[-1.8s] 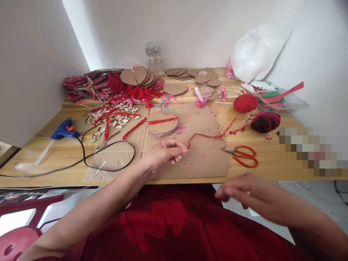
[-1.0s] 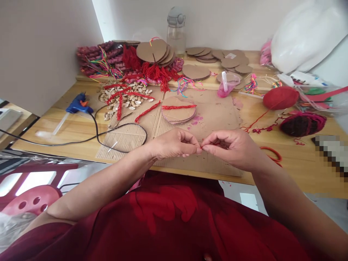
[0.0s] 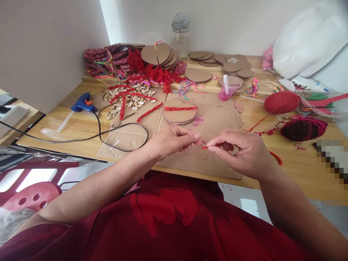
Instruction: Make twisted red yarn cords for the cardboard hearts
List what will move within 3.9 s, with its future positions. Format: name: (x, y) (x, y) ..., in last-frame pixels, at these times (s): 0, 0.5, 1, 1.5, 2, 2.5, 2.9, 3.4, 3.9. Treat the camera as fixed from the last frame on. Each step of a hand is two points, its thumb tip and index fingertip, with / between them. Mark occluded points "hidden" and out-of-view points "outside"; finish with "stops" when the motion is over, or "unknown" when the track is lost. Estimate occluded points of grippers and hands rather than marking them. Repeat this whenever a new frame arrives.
red yarn strand: (204, 147) (206, 144) (205, 141) (204, 141) (204, 142) (202, 141) (203, 141) (202, 139) (203, 138)
left hand: (203, 138)/(201, 146) (203, 139)/(204, 139) (208, 153)/(206, 140) (208, 147)/(203, 139) (206, 144)/(204, 143) (207, 144)/(203, 141) (202, 142)/(202, 143) (202, 135)/(200, 139) (204, 140)/(204, 139)
right hand: (211, 147)/(208, 148) (213, 144)/(210, 146) (213, 142)/(210, 143) (212, 141)/(209, 145) (211, 142)/(209, 145) (210, 142)/(207, 144) (209, 141)/(207, 143) (209, 138)/(206, 140) (208, 138)/(206, 140)

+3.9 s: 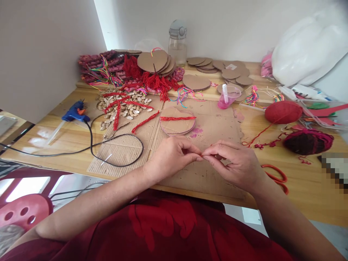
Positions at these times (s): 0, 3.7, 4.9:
red yarn strand: (202, 155) (136, 118) (209, 152)
right hand: (207, 155)/(204, 158) (260, 124)/(256, 126) (235, 141)/(234, 136)

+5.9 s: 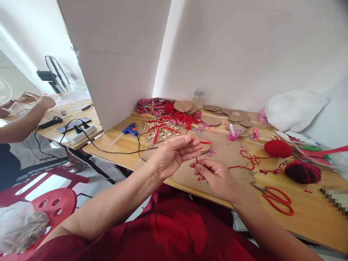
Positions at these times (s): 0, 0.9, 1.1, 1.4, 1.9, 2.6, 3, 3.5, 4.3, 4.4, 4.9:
red yarn strand: (197, 161) (200, 162) (200, 162) (200, 164) (198, 161) (202, 159) (202, 157) (201, 164) (197, 160) (196, 160) (203, 160)
left hand: (191, 138)/(194, 139) (195, 138)/(197, 139) (194, 138)/(196, 139) (193, 140)/(195, 140) (192, 137)/(195, 137) (202, 156)/(200, 157) (207, 162)/(205, 164) (206, 157)/(205, 160) (197, 147)/(198, 150) (197, 147)/(197, 149) (205, 161)/(203, 162)
right hand: (195, 165)/(192, 170) (201, 170)/(202, 179) (200, 170)/(201, 179) (200, 167)/(203, 176) (199, 169)/(199, 175) (211, 161)/(203, 164) (208, 154)/(203, 158) (203, 157)/(199, 157) (198, 168)/(197, 174) (198, 169)/(196, 174) (210, 160)/(207, 165)

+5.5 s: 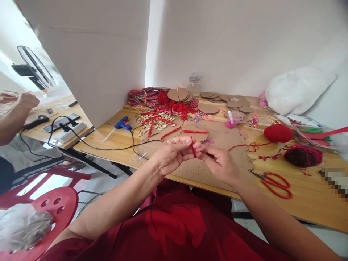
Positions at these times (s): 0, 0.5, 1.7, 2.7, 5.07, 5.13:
red yarn strand: (194, 150) (197, 153) (202, 153) (204, 149) (213, 156) (213, 156)
red-handled scissors: (272, 183) (272, 183) (272, 183) (272, 183) hidden (231, 175)
left hand: (194, 139)/(194, 143) (198, 142)/(196, 143) (207, 141)/(204, 143) (206, 136)/(207, 140) (215, 164)/(212, 167) (215, 165)/(211, 168)
right hand: (199, 153)/(196, 156) (203, 157)/(203, 164) (210, 157)/(209, 163) (215, 149)/(208, 148) unknown

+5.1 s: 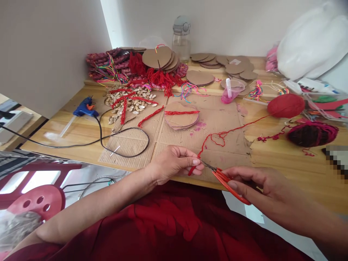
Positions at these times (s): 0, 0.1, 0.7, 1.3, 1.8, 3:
red yarn strand: (202, 149) (202, 149) (201, 149) (205, 152) (207, 154) (210, 156)
red-handled scissors: hidden (225, 180) (230, 185) (235, 190) (233, 188) (230, 186)
left hand: (204, 161)/(200, 162) (204, 161)/(200, 163) (204, 163)/(200, 161) (210, 168)/(205, 164) (210, 170)/(208, 165) (211, 173)/(211, 167)

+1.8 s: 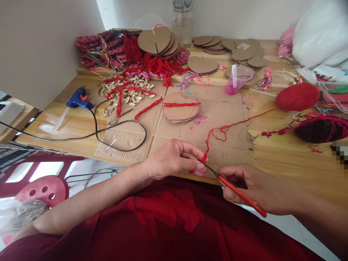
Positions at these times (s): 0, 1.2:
right hand: (219, 200)/(234, 193) (214, 189)/(232, 190)

